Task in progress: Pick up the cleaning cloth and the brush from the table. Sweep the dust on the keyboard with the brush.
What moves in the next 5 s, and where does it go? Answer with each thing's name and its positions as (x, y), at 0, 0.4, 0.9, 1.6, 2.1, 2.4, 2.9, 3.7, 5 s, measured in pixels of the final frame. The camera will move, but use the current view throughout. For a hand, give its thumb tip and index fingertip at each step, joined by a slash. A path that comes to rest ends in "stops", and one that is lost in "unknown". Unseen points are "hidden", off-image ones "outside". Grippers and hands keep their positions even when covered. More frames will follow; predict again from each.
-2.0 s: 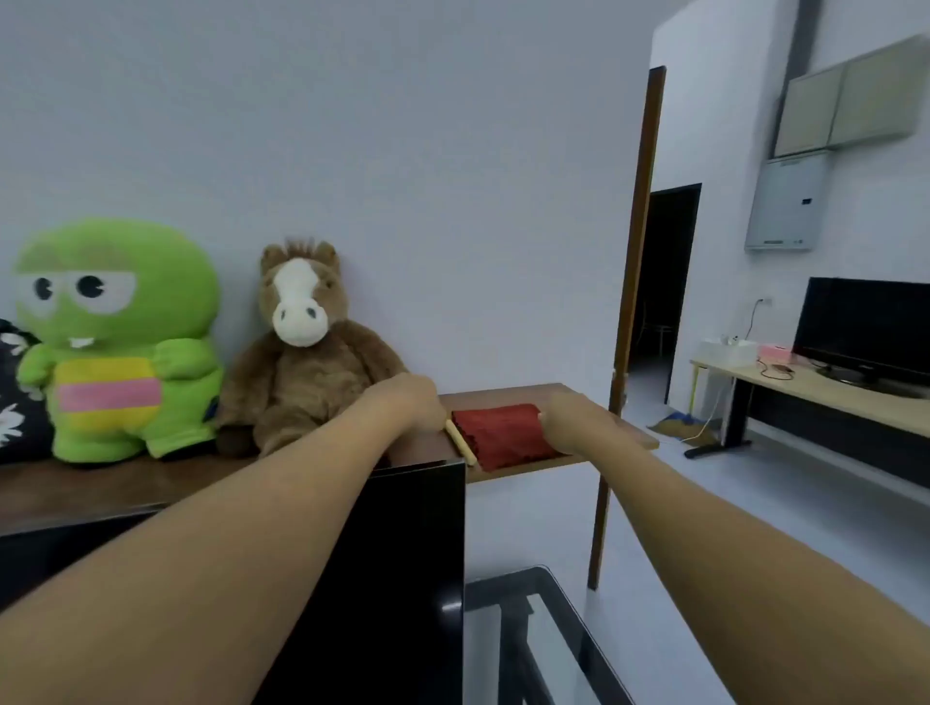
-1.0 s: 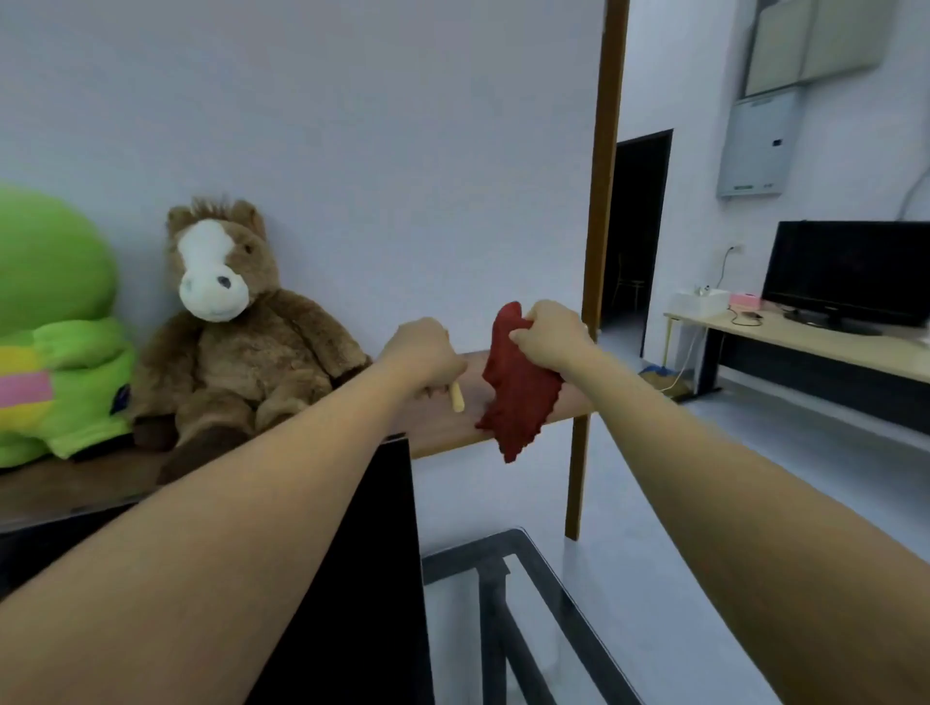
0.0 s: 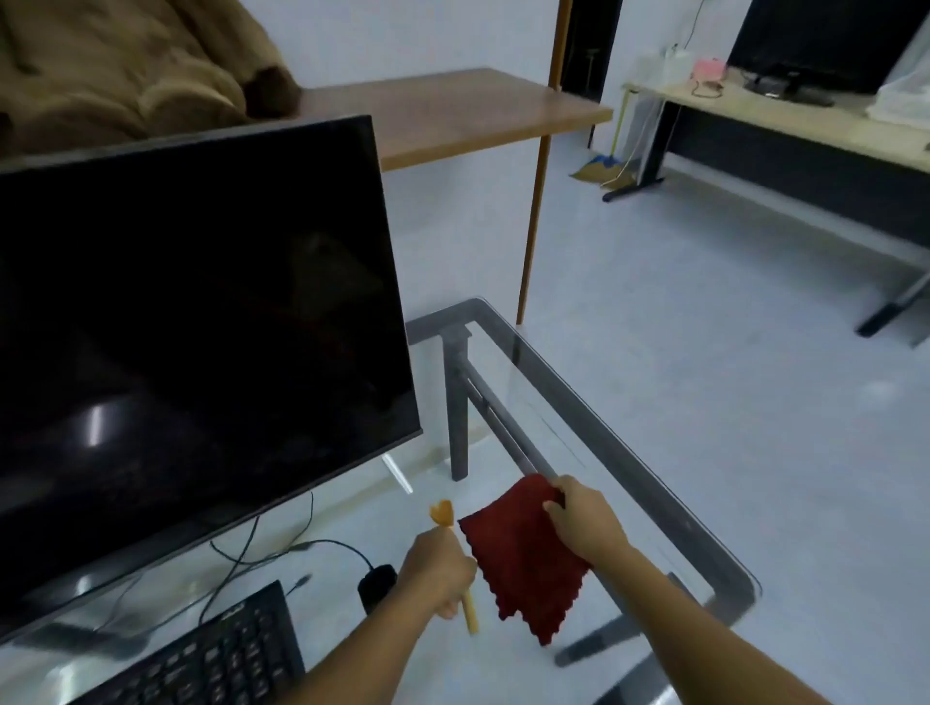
red cleaning cloth: (526, 557) (525, 550) (532, 530) stops
small wooden-handled brush: (455, 560) (465, 560) (363, 567) outside outside outside outside outside outside
left hand: (460, 563)/(458, 579) (473, 559)/(465, 563) (371, 559)/(372, 576) outside outside outside outside outside outside
right hand: (547, 503)/(552, 488) (508, 551)/(513, 525) (384, 592)/(367, 554) (91, 698)/(73, 704) outside outside outside outside outside

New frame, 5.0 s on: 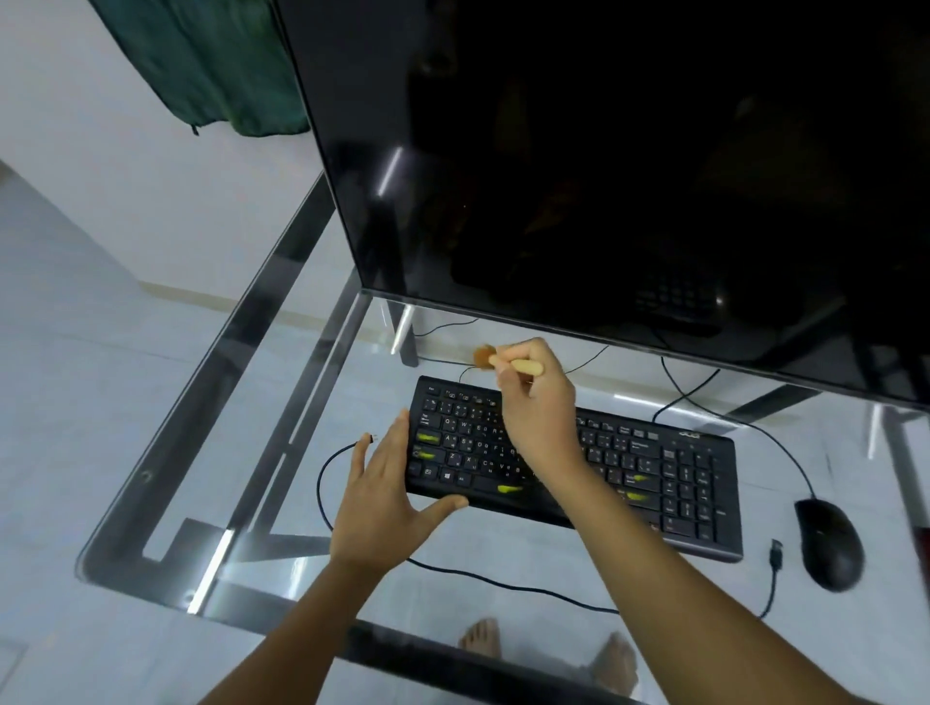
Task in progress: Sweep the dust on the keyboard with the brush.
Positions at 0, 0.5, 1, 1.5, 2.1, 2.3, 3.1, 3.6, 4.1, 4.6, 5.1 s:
small wooden-handled brush: (509, 362) (556, 423) (538, 378) (549, 395) (504, 457) (505, 405) (520, 464) (577, 433) (603, 458) (634, 455) (650, 474)
left hand: (467, 494)/(409, 411) (468, 495)/(411, 410) (469, 494)/(410, 410) (468, 496)/(411, 411) (468, 494)/(409, 411) (467, 495)/(409, 412) (466, 495)/(409, 412) (468, 495)/(411, 409) (468, 497)/(410, 411) (464, 495)/(409, 409) (583, 494)/(543, 405)
right hand: (497, 366)/(493, 371) (550, 423)/(543, 425) (534, 372)/(530, 378) (554, 392)/(549, 394) (514, 435)/(510, 438) (507, 399)/(506, 400) (538, 454)/(526, 456) (590, 432)/(583, 428) (611, 443)/(605, 450) (642, 438)/(635, 444) (657, 449)/(656, 459)

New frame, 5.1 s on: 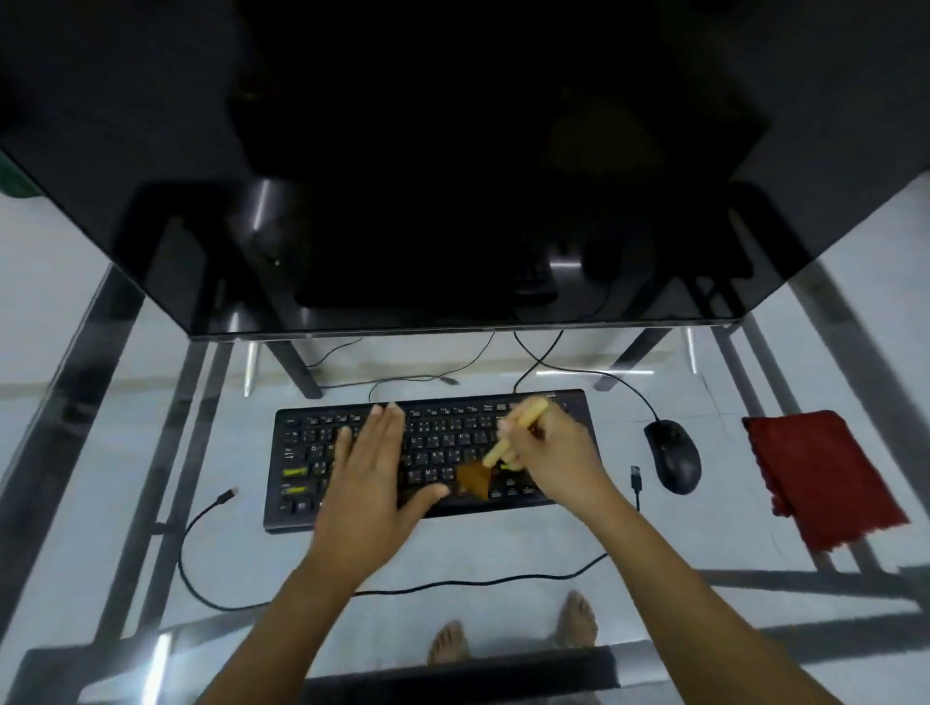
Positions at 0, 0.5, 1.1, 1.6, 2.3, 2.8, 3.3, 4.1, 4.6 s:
small wooden-handled brush: (503, 443) (585, 396) (596, 442) (607, 452) (605, 403) (588, 415) (603, 457) (584, 387) (509, 421)
left hand: (447, 480)/(399, 407) (530, 489)/(481, 396) (538, 503)/(483, 400) (535, 505)/(485, 401) (533, 493)/(485, 395) (529, 488)/(482, 395) (528, 490)/(482, 397) (512, 485)/(458, 395) (449, 497)/(381, 417)
right hand: (505, 419)/(504, 428) (593, 388)/(588, 393) (611, 428)/(603, 433) (620, 427)/(614, 436) (615, 387)/(608, 396) (596, 406)/(585, 412) (622, 432)/(616, 442) (580, 389)/(569, 389) (511, 419)/(502, 426)

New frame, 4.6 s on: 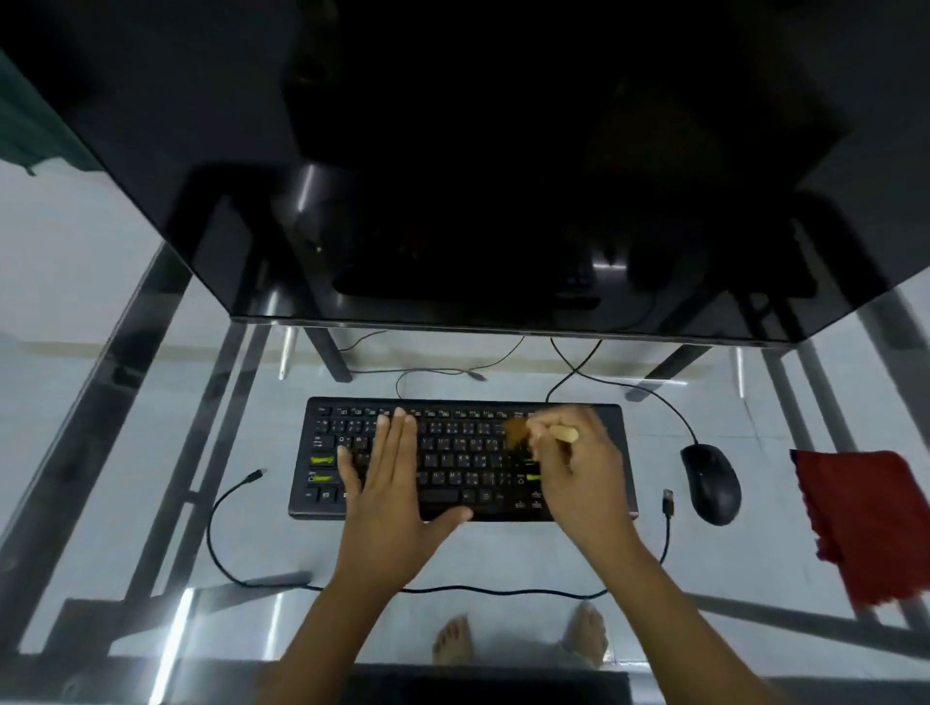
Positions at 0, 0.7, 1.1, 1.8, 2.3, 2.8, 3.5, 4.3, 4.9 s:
small wooden-handled brush: (541, 432) (471, 401) (386, 431) (321, 410) (359, 473) (335, 478) (384, 392) (395, 439) (456, 393)
left hand: (472, 503)/(410, 415) (359, 504)/(300, 443) (357, 502)/(297, 444) (358, 502)/(289, 441) (368, 512)/(287, 438) stops
right hand: (542, 430)/(532, 436) (476, 394)/(469, 404) (398, 407)/(393, 416) (329, 400)/(321, 408) (361, 457)/(358, 465) (327, 453)/(334, 464) (386, 389)/(378, 393) (403, 428)/(394, 437) (457, 392)/(450, 393)

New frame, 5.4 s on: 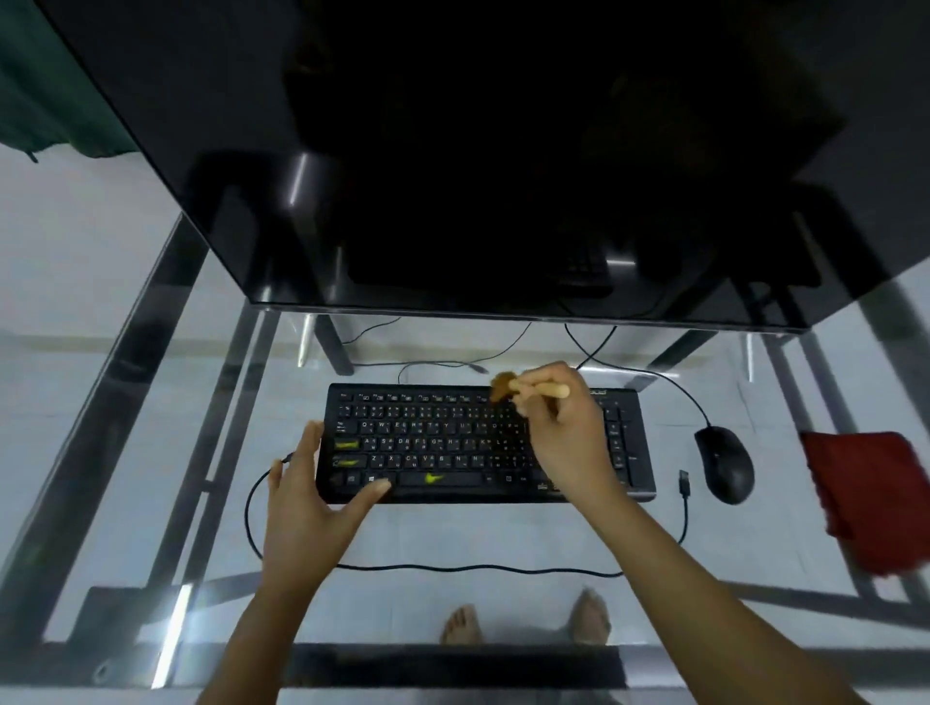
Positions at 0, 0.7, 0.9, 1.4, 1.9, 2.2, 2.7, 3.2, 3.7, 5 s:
small wooden-handled brush: (529, 388) (540, 427) (539, 475) (535, 408) (646, 420) (643, 435) (653, 457) (679, 433) (677, 396) (488, 404)
left hand: (392, 479)/(344, 417) (497, 503)/(435, 392) (502, 504)/(440, 394) (517, 481)/(448, 395) (599, 483)/(552, 373) (604, 486)/(556, 377) (606, 489)/(557, 379) (598, 487)/(554, 376) (570, 487)/(512, 382) (414, 490)/(310, 434)
right hand: (524, 391)/(518, 392) (542, 422)/(537, 427) (542, 455)/(539, 460) (542, 397)/(536, 399) (659, 416)/(655, 416) (658, 425)/(652, 426) (669, 443)/(661, 449) (682, 434)/(674, 430) (672, 404)/(665, 397) (492, 419)/(485, 403)

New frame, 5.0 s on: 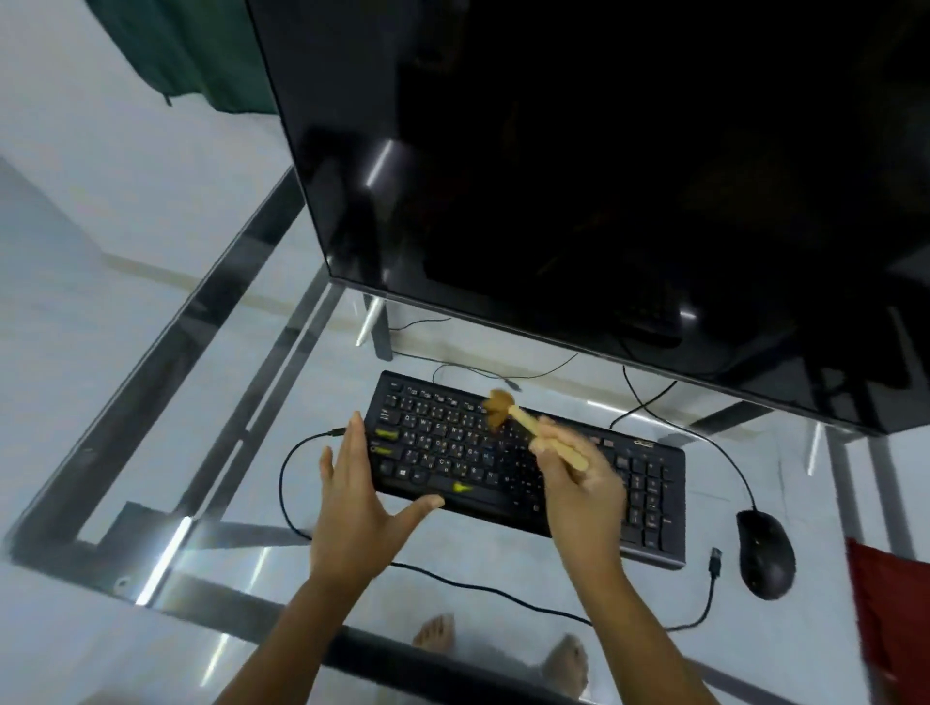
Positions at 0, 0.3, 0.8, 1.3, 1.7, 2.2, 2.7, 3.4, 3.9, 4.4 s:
small wooden-handled brush: (536, 429) (511, 435) (472, 385) (448, 370) (508, 428) (581, 475) (693, 476) (762, 514) (865, 566) (843, 602)
left hand: (443, 494)/(357, 413) (441, 489)/(357, 411) (441, 491)/(359, 412) (440, 492)/(359, 414) (439, 494)/(360, 418) (522, 497)/(465, 401) (637, 547)/(589, 432) (634, 552)/(589, 432) (682, 548)/(621, 432) (885, 608)/(846, 504)
right hand: (537, 445)/(534, 427) (520, 444)/(510, 434) (475, 384)/(464, 384) (456, 371)/(442, 369) (519, 427)/(510, 423) (600, 471)/(592, 467) (702, 477)/(699, 476) (763, 515)/(761, 517) (860, 575)/(876, 582) (828, 639)/(859, 657)

